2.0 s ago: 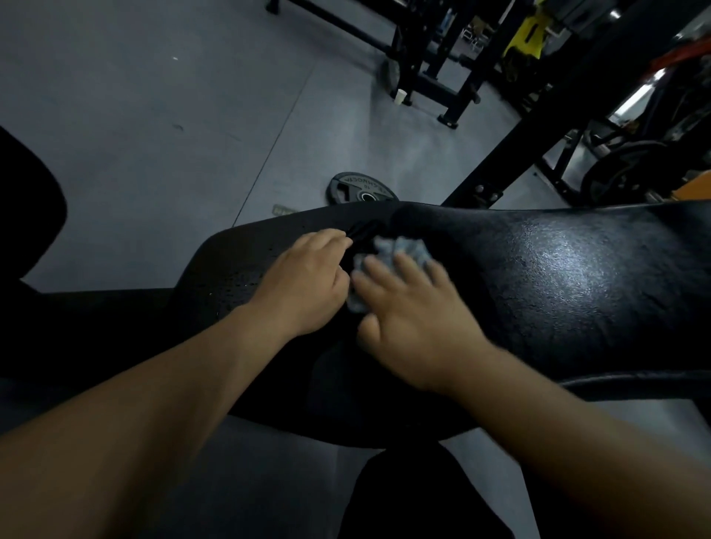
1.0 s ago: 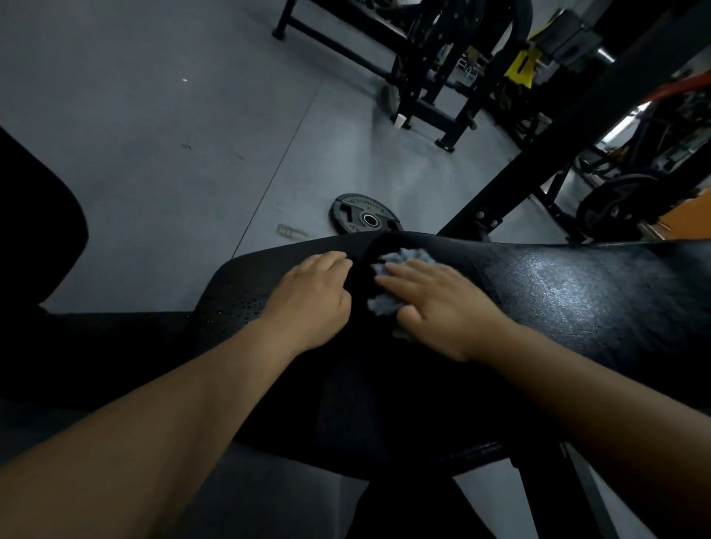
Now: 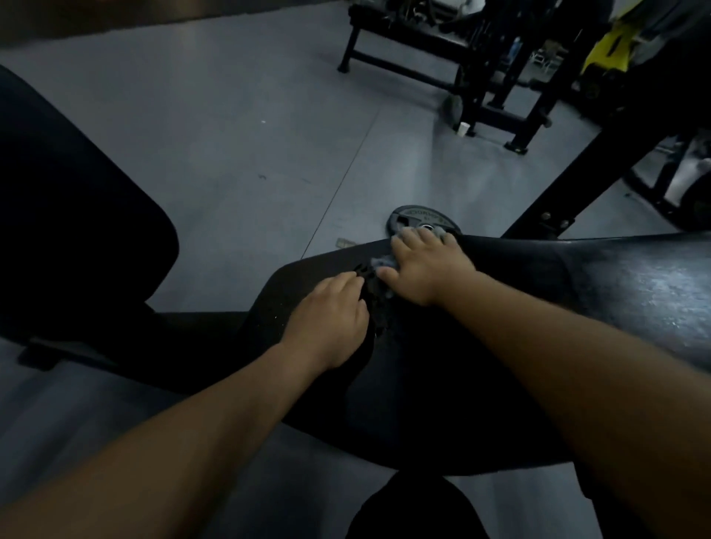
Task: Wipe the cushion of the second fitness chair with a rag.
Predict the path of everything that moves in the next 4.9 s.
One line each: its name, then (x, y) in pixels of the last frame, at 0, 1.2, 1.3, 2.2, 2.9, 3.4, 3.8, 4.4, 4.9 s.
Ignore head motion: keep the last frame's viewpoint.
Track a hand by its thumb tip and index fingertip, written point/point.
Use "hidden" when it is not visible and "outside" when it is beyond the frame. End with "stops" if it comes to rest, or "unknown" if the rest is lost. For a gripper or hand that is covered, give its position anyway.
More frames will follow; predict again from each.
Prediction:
blue-grey cleaning rag: (391, 264) (381, 290) (338, 300) (351, 256) (340, 256) (290, 268) (270, 290) (285, 327) (249, 347)
left hand: (362, 298)/(360, 273) (300, 324)/(310, 296) (294, 324)/(310, 298) (293, 321)/(307, 289) (276, 315)/(285, 288) (246, 318)/(257, 304) (232, 322)/(248, 297) (221, 326)/(238, 315) (218, 321)/(230, 311)
right hand: (381, 266)/(399, 235) (350, 310)/(368, 284) (303, 335)/(322, 307) (324, 275)/(332, 256) (319, 268)/(332, 254) (261, 294)/(276, 275) (227, 326)/(243, 301) (268, 355)/(281, 328) (224, 415)/(238, 352)

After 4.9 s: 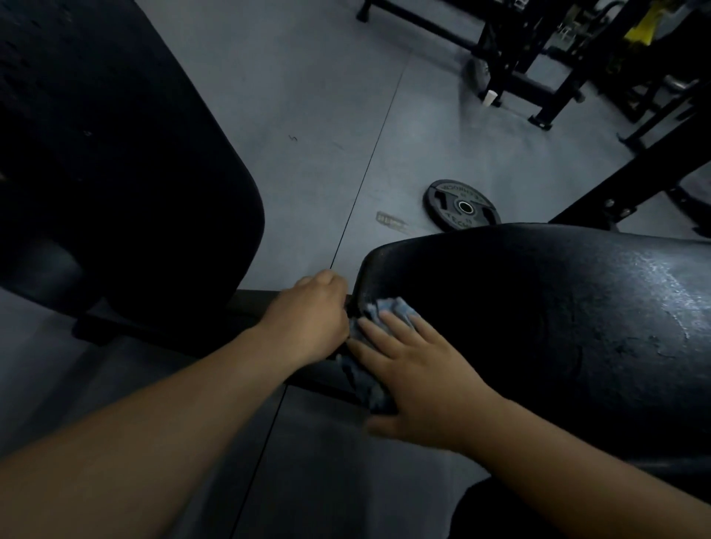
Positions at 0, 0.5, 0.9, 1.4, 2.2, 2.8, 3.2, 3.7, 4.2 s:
blue-grey cleaning rag: (375, 339) (401, 338) (405, 308) (399, 270) (444, 271) (457, 343) (485, 359) (535, 333) (568, 333)
left hand: (336, 309)/(341, 298) (343, 305)/(348, 287) (353, 304)/(358, 290) (353, 299)/(355, 284) (385, 309)/(386, 280) (391, 306)/(387, 268) (417, 319)/(413, 278) (450, 331)/(448, 288) (521, 328)/(514, 280)
right hand: (367, 413)/(356, 342) (412, 302)/(421, 294) (356, 353)/(362, 330) (375, 309)/(368, 298) (422, 268)/(423, 258) (417, 382)/(416, 338) (453, 403)/(449, 362) (493, 344)/(495, 307) (510, 360)/(502, 318)

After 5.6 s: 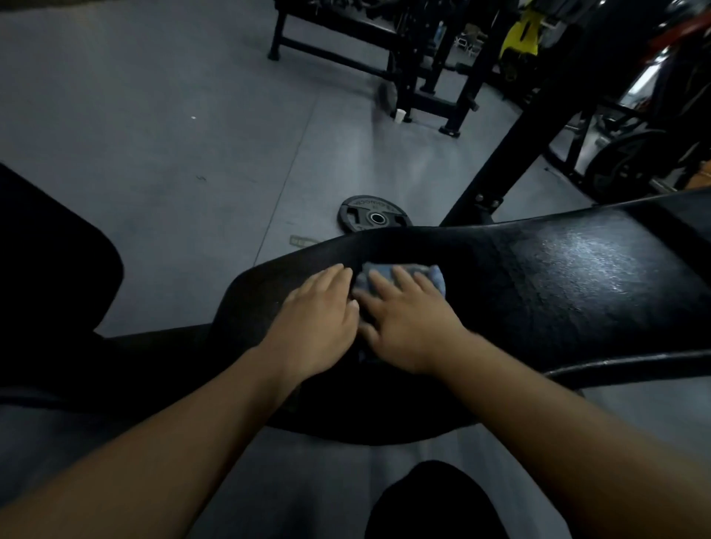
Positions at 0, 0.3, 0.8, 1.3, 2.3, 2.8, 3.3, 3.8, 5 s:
blue-grey cleaning rag: (400, 284) (459, 273) (454, 330) (492, 272) (563, 298) (664, 299) (655, 275) (680, 311) (623, 249)
left hand: (355, 297)/(348, 260) (384, 299)/(377, 263) (407, 298)/(402, 260) (444, 282)/(437, 244) (498, 303)/(486, 261) (531, 314)/(522, 274) (556, 312)/(550, 272) (596, 312)/(590, 270) (651, 263)/(653, 221)
right hand: (355, 315)/(355, 282) (411, 290)/(418, 265) (405, 375)/(402, 333) (448, 287)/(450, 256) (529, 316)/(515, 276) (619, 298)/(607, 268) (609, 271)/(601, 248) (632, 321)/(611, 289) outside

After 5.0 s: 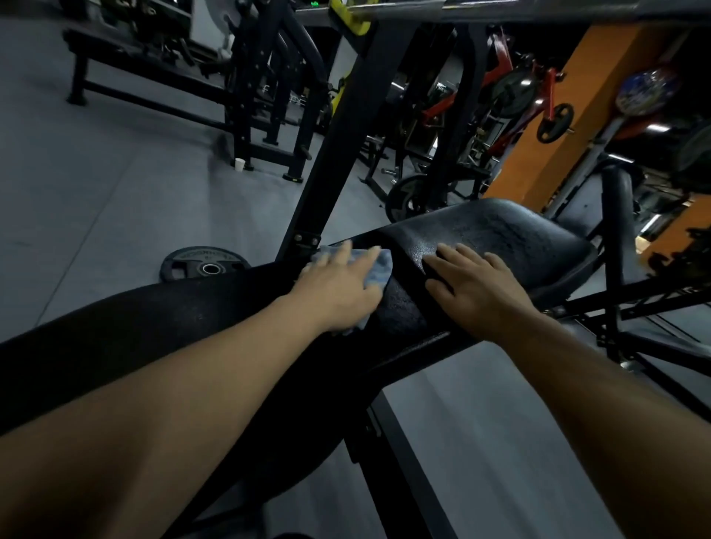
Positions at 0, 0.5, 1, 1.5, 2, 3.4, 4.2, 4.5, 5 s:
blue-grey cleaning rag: (355, 273) (361, 246) (392, 263) (394, 243) (418, 242) (528, 216) (337, 296) (292, 296) (284, 301)
left hand: (372, 283)/(374, 247) (400, 261)/(397, 234) (443, 295)/(461, 266) (431, 268)/(441, 236) (457, 261)/(457, 228) (548, 233)/(554, 220) (370, 306)/(364, 273) (323, 301)/(324, 273) (314, 308)/(314, 273)
right hand: (430, 277)/(424, 259) (437, 271)/(424, 252) (465, 256)/(454, 240) (471, 252)/(462, 240) (498, 251)/(497, 228) (537, 251)/(551, 218) (479, 247)/(477, 261) (397, 273)/(399, 260) (343, 308)/(342, 272)

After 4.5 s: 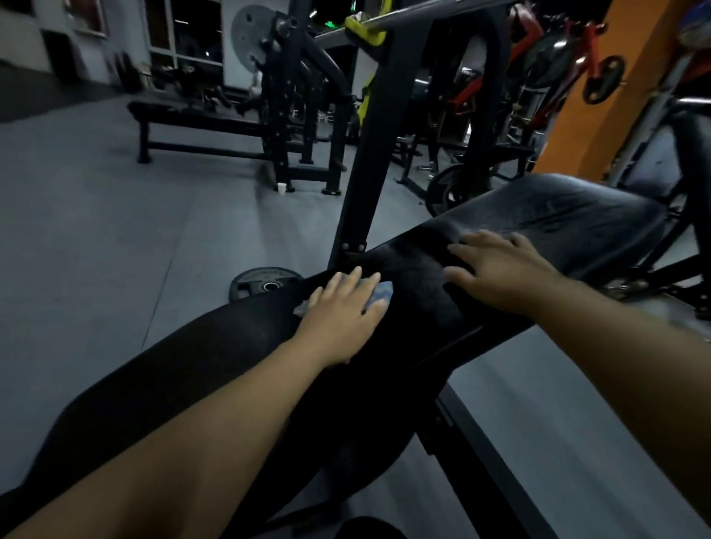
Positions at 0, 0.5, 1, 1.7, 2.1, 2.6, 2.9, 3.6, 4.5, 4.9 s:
blue-grey cleaning rag: (350, 298) (343, 303) (294, 354) (201, 375) (115, 411) (237, 397) (122, 400) (132, 390) outside outside
left hand: (378, 299)/(376, 273) (371, 306)/(366, 275) (310, 364)/(318, 322) (218, 377)/(220, 341) (139, 411)/(135, 380) (257, 394)/(262, 365) (133, 394)/(117, 372) outside outside outside
right hand: (445, 263)/(446, 250) (399, 302)/(393, 269) (358, 317)/(361, 279) (278, 351)/(277, 317) (220, 387)/(226, 343) (195, 338)/(200, 337) (160, 396)/(164, 387) (70, 429)/(99, 385) outside outside

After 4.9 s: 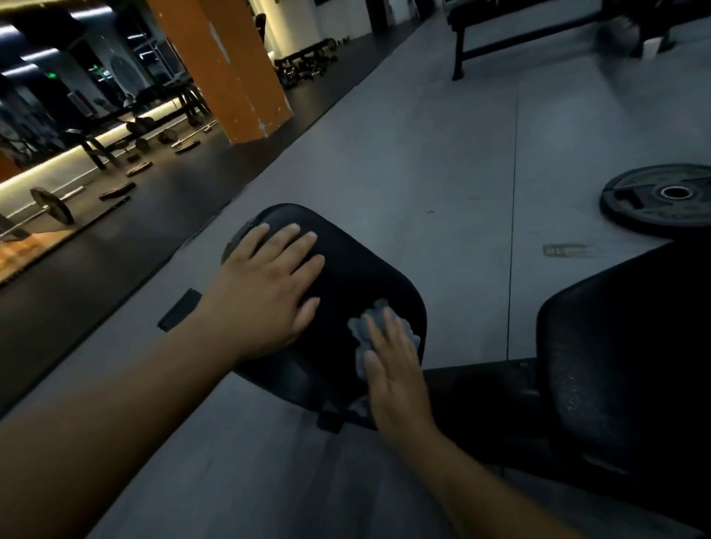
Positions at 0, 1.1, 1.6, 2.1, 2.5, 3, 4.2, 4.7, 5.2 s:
blue-grey cleaning rag: (382, 333) (265, 255) (249, 259) (272, 236) (325, 258) (320, 208) (374, 295) hidden hidden
left hand: (314, 300)/(306, 263) (261, 315)/(211, 230) (235, 304)/(210, 273) (246, 286)/(238, 219) (246, 288)/(263, 208) (237, 297)/(266, 218) (319, 267)/(337, 264) (315, 227)/(354, 221) (200, 218)/(247, 175)
right hand: (369, 348)/(369, 312) (251, 284)/(238, 249) (225, 223)/(240, 235) (265, 237)/(290, 212) (313, 251)/(344, 243) (315, 201)/(339, 205) (373, 283)/(383, 300) (332, 268)/(341, 278) (209, 230)/(223, 217)

